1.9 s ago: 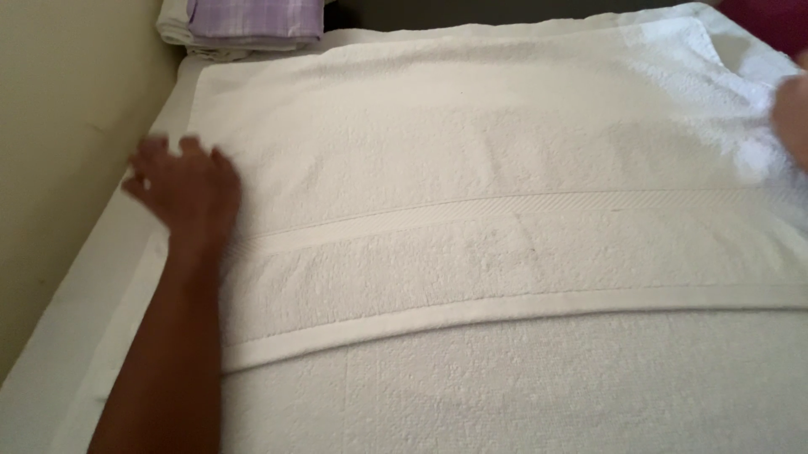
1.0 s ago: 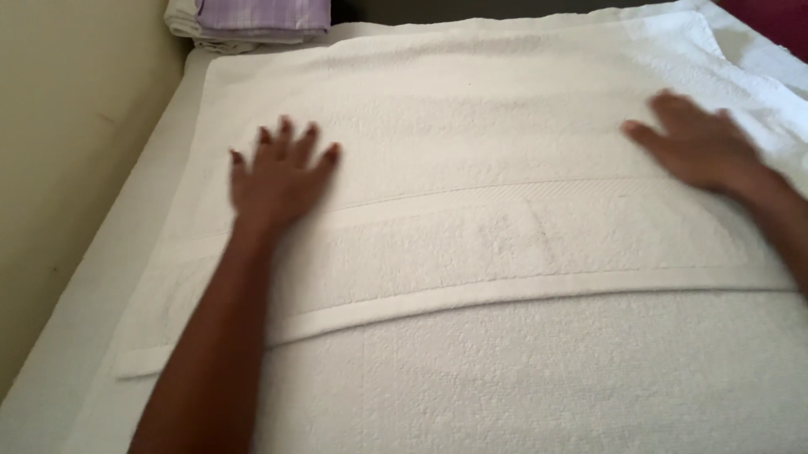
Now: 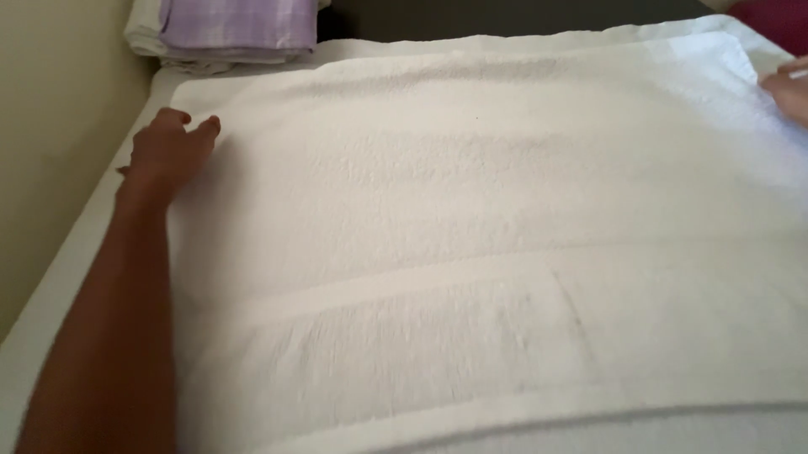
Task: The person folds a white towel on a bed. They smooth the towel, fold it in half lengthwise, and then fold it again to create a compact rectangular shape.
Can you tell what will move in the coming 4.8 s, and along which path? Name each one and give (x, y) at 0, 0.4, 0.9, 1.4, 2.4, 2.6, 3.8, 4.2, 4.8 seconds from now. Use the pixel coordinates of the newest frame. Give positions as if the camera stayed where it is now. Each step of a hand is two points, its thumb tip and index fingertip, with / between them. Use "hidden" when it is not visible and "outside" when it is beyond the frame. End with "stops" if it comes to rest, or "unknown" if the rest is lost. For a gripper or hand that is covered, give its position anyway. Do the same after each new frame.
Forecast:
white towel: (470, 217) (467, 238) (463, 246) (476, 246) (469, 215) (470, 217) (465, 205) stops
left hand: (217, 120)/(184, 123) (194, 129)/(179, 121) (177, 134)/(167, 128) (314, 119)/(306, 94) (333, 147)/(305, 122) (288, 155)/(258, 133) (374, 200)/(353, 160) (240, 222)/(206, 195) (456, 141)/(430, 112)
right hand: (765, 74)/(775, 71) (744, 62)/(757, 45) (743, 56)/(739, 42) (622, 60)/(646, 42) (657, 119)/(699, 90) (694, 117)/(741, 93) (599, 187)/(624, 135) (731, 165)/(784, 150) (487, 138)/(487, 111)

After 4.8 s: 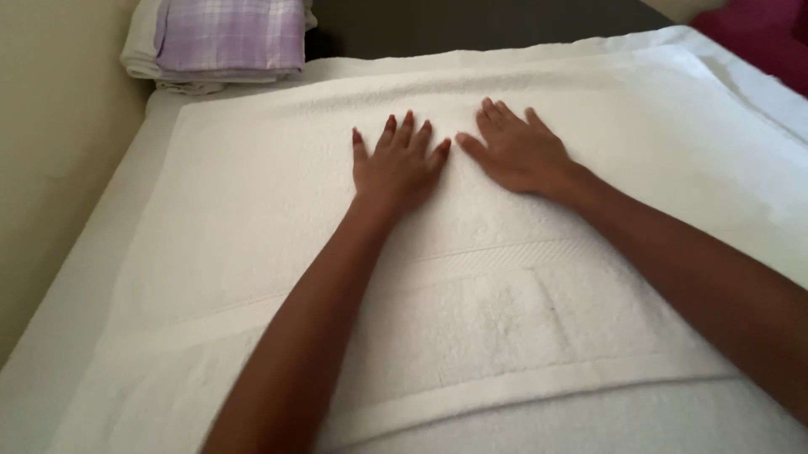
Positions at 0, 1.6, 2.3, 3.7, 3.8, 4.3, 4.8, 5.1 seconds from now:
white towel: (454, 216) (467, 261) (467, 259) (449, 252) (449, 252) (458, 236) (452, 257) (450, 282)
left hand: (444, 147)/(417, 118) (216, 122)/(179, 110) (464, 128)/(429, 86) (386, 117)/(343, 91) (451, 166)/(416, 131) (394, 226)/(370, 175) (227, 257)/(200, 209) (222, 231)/(173, 209)
right hand: (476, 144)/(476, 117) (674, 37)/(691, 30) (481, 105)/(486, 78) (551, 28)/(556, 28) (530, 78)/(527, 73) (575, 184)/(596, 135) (744, 177)/(759, 178) (704, 158)/(763, 126)

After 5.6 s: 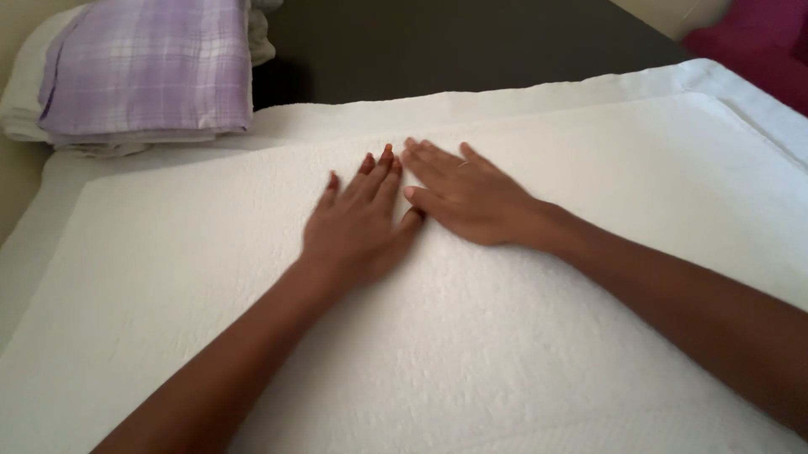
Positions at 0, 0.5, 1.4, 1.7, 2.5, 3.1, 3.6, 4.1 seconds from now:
white towel: (442, 322) (463, 325) (450, 331) (450, 329) (453, 323) (446, 306) (437, 289) (432, 285)
left hand: (421, 208)/(394, 159) (291, 166)/(263, 135) (256, 212)/(202, 172) (461, 292)/(454, 225) (305, 255)/(283, 202) (94, 274)/(80, 267) (81, 236)/(158, 250) (390, 308)/(394, 256)
right hand: (410, 191)/(407, 148) (511, 140)/(523, 103) (545, 164)/(573, 84) (476, 298)/(468, 223) (601, 211)/(622, 158) (749, 174)/(772, 170) (801, 131)/(755, 175) (475, 332)/(473, 254)

